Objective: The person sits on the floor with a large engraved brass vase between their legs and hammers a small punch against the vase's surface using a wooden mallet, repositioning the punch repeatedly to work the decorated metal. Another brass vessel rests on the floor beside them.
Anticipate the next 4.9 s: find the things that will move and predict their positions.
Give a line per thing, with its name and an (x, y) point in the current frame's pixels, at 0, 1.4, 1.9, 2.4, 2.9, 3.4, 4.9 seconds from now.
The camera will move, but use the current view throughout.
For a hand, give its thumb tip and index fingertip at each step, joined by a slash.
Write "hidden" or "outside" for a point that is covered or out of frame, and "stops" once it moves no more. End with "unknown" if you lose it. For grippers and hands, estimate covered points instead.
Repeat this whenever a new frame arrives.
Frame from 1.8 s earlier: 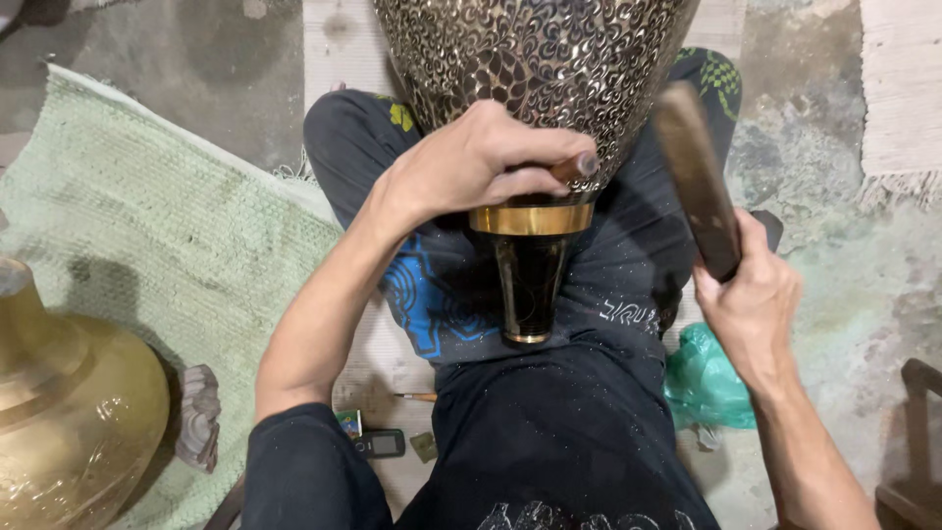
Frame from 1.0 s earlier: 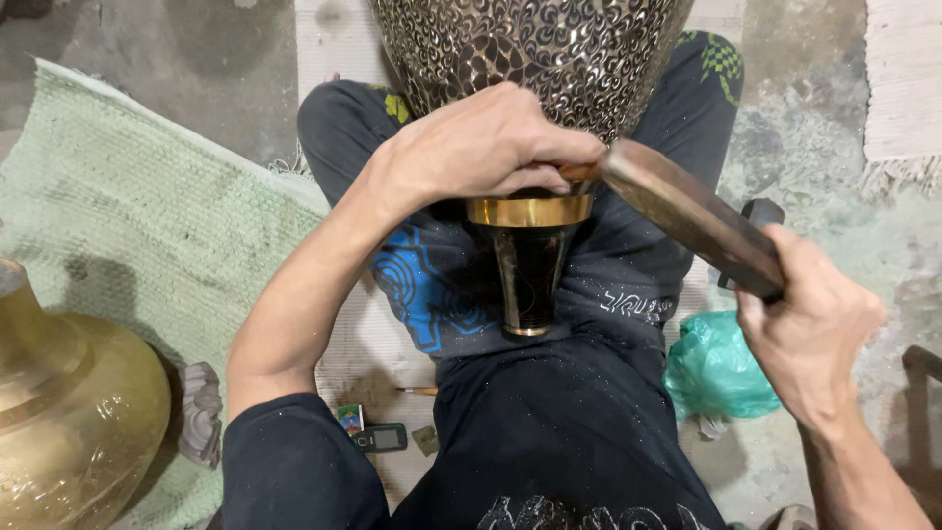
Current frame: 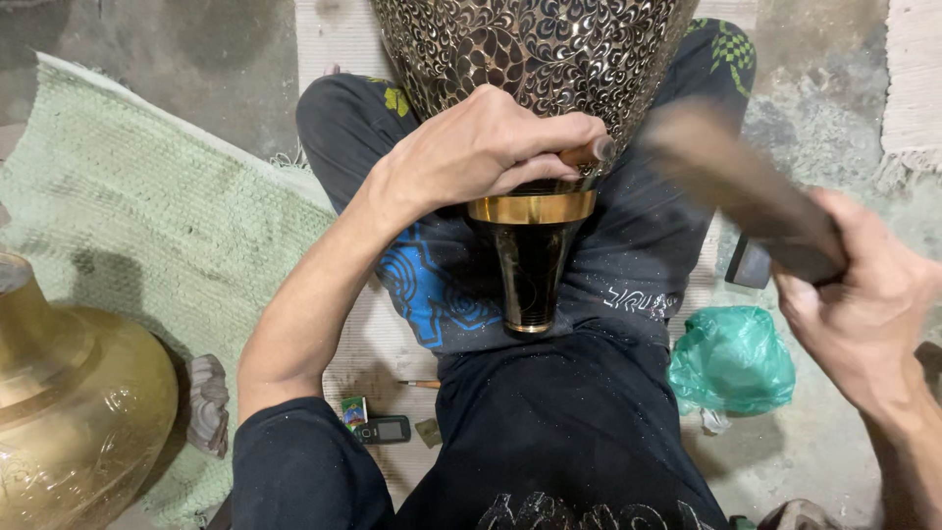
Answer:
wooden mallet stick: (748, 194) (783, 203) (712, 145) (887, 238) (857, 187) (780, 147) (719, 152)
small orange-handled punch: (587, 153) (548, 139) (555, 110) (551, 121) (524, 108) (506, 96) (473, 79)
left hand: (574, 177)/(598, 143) (538, 171)/(554, 133) (542, 149)/(567, 100) (531, 155)/(558, 105) (509, 142)/(529, 96) (489, 132)/(508, 78) (467, 117)/(482, 61)
right hand: (780, 241)/(804, 205) (763, 245)/(804, 214) (766, 226)/(781, 174) (790, 231)/(840, 194) (760, 228)/(811, 185) (778, 248)/(824, 171) (784, 227)/(816, 192)

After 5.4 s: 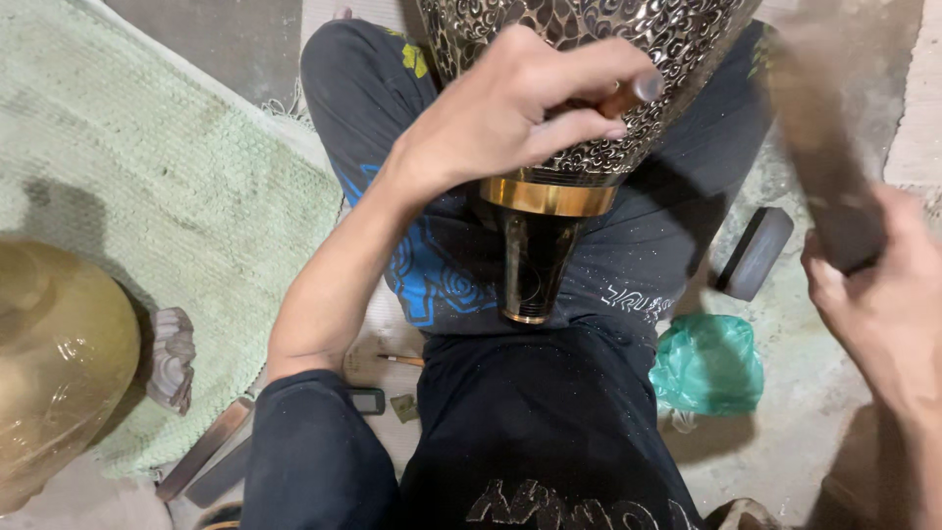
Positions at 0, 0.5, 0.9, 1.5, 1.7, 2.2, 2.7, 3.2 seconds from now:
wooden mallet stick: (821, 155) (806, 158) (808, 140) (792, 109) (758, 132) (873, 82) (803, 97) (802, 119)
small orange-handled punch: (629, 97) (632, 109) (630, 92) (585, 85) (571, 89) (585, 74) (587, 71) (588, 81)
left hand: (612, 126)/(634, 82) (622, 130)/(650, 94) (615, 126)/(637, 87) (573, 116)/(579, 77) (571, 115)/(583, 65) (572, 107)/(587, 57) (571, 109)/(586, 54) (576, 111)/(603, 53)
right hand: (809, 254)/(855, 187) (863, 232)/(878, 212) (856, 218)/(867, 185) (834, 203)/(854, 160) (825, 206)/(851, 164) (822, 205)/(856, 166) (831, 207)/(877, 170) (829, 218)/(888, 188)

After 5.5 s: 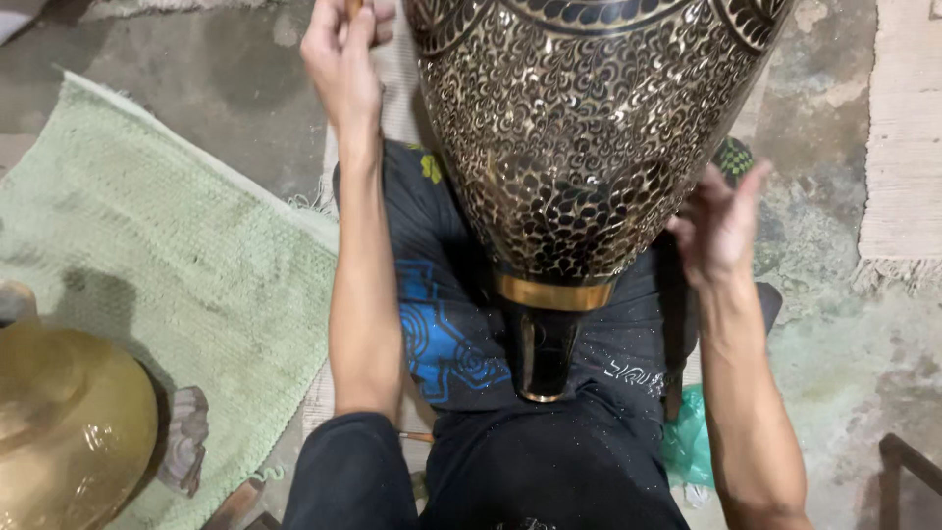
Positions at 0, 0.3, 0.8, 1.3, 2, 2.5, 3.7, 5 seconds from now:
wooden mallet stick: hidden (702, 372) (750, 335) (773, 264) (717, 273) (767, 302) (787, 302) (755, 274)
small orange-handled punch: (353, 9) (377, 162) (589, 193) (686, 196) (760, 257) (780, 263) (776, 264) (765, 264)
large engraved black and brass vase: (577, 132) (567, 204) stops
left hand: outside (388, 145)/(390, 143) (606, 230)/(602, 174) (680, 227)/(699, 176) (733, 272)/(773, 251) (753, 284)/(792, 260) (747, 280)/(778, 260) (734, 276)/(764, 259)
right hand: (773, 145)/(702, 134) (757, 276)/(750, 278) (740, 310)/(728, 319) (692, 307)/(712, 306) (677, 332)/(702, 313) (699, 346)/(725, 335) (704, 340)/(725, 329) (695, 327)/(719, 325)

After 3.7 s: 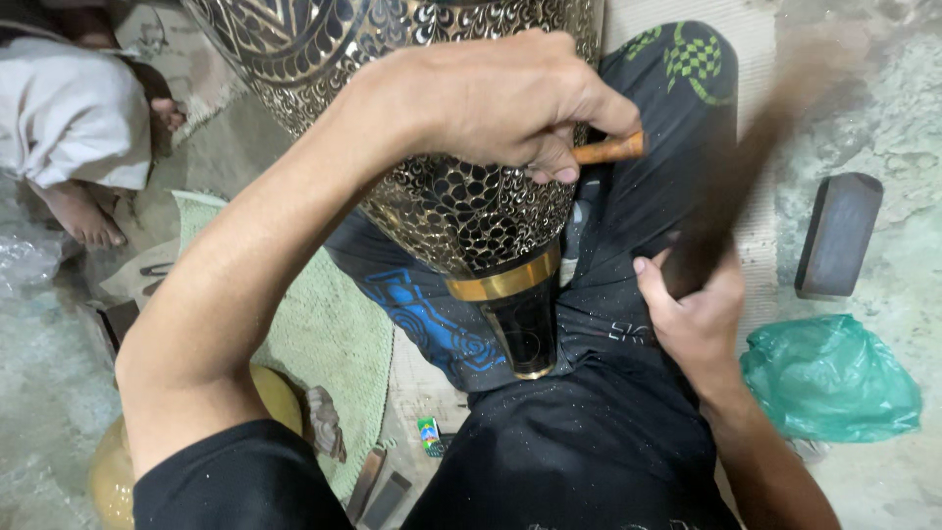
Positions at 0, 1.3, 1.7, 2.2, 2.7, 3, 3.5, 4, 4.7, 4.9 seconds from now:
wooden mallet stick: (729, 184) (669, 157) (762, 151) (618, 182) (757, 217) (626, 196) (652, 205) (758, 194) (661, 180) (630, 166)
small orange-handled punch: (606, 150) (601, 154) (438, 53) (511, 179) (534, 181) (530, 188) (534, 185) (535, 183) (534, 177) (527, 166)
left hand: (570, 184)/(609, 143) (562, 183)/(597, 147) (470, 89)/(455, 61) (506, 214)/(523, 153) (520, 220)/(546, 163) (519, 224)/(549, 168) (520, 221)/(547, 169) (519, 219)/(548, 169) (516, 210)/(552, 161) (515, 204)/(537, 149)
right hand: (647, 259)/(680, 237) (636, 244)/(666, 235) (652, 241)/(688, 218) (623, 260)/(659, 224) (647, 263)/(685, 238) (650, 270)/(679, 223) (644, 254)/(680, 220) (655, 256)/(693, 220) (647, 250)/(679, 213) (651, 252)/(675, 199)

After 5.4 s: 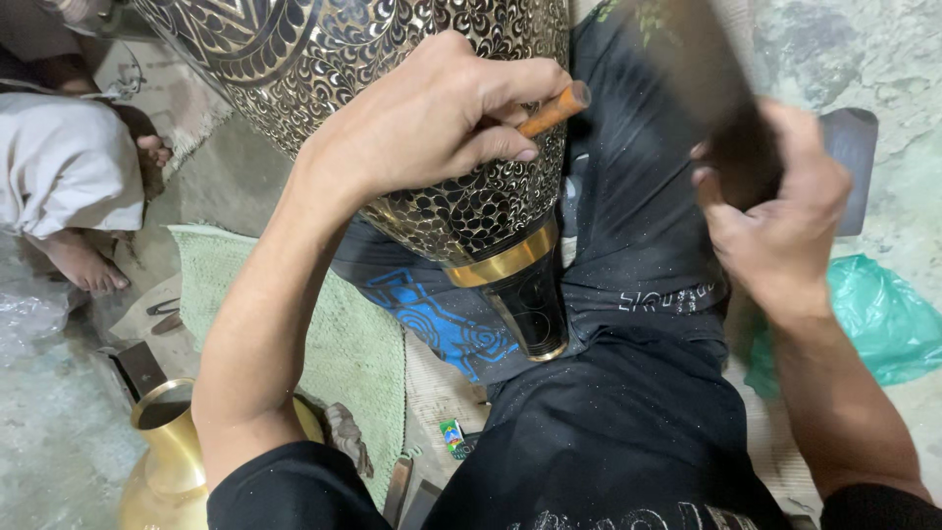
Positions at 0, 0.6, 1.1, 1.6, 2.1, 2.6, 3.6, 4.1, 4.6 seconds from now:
wooden mallet stick: (706, 96) (655, 85) (752, 87) (675, 89) (615, 79) (761, 77) (633, 69) (782, 53) (602, 38)
small orange-handled punch: (551, 112) (537, 96) (537, 100) (539, 100) (536, 104) (542, 93) (524, 82) (486, 76) (486, 79)
left hand: (543, 155)/(558, 94) (532, 146)/(526, 83) (528, 146)/(537, 83) (530, 145)/(532, 83) (532, 146)/(547, 81) (531, 141)/(545, 81) (521, 129)/(514, 72) (492, 118)/(480, 62) (495, 119)/(487, 54)
right hand: (693, 176)/(732, 110) (682, 176)/(712, 123) (687, 153)/(721, 104) (689, 161)/(719, 97) (672, 154)/(713, 101) (676, 152)/(713, 97) (706, 160)/(705, 83) (722, 101)/(732, 31) (701, 95)/(683, 15)

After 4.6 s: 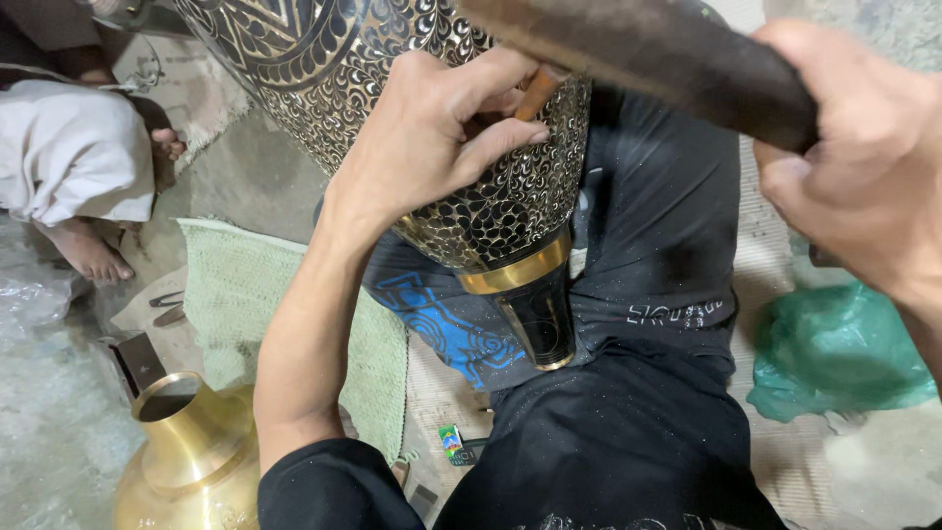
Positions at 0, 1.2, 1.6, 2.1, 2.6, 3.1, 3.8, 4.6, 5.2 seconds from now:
wooden mallet stick: (655, 59) (779, 64) (788, 69) (694, 40) (665, 52) (680, 25) (594, 46) (568, 30) (568, 27)
small orange-handled punch: (537, 93) (549, 85) (549, 83) (510, 81) (500, 81) (446, 106) (456, 116) (453, 104) (450, 102)
left hand: (542, 132)/(542, 69) (543, 128)/(547, 74) (548, 127)/(544, 74) (525, 118)/(506, 68) (514, 109)/(494, 64) (483, 117)/(458, 94) (483, 119)/(459, 105) (484, 121)/(459, 93) (479, 118)/(453, 95)
right hand: (750, 118)/(743, 40) (771, 113)/(787, 53) (769, 118)/(779, 56) (772, 101)/(761, 13) (790, 111)/(751, 36) (782, 72)/outside (792, 69)/outside (778, 61)/outside (778, 56)/outside

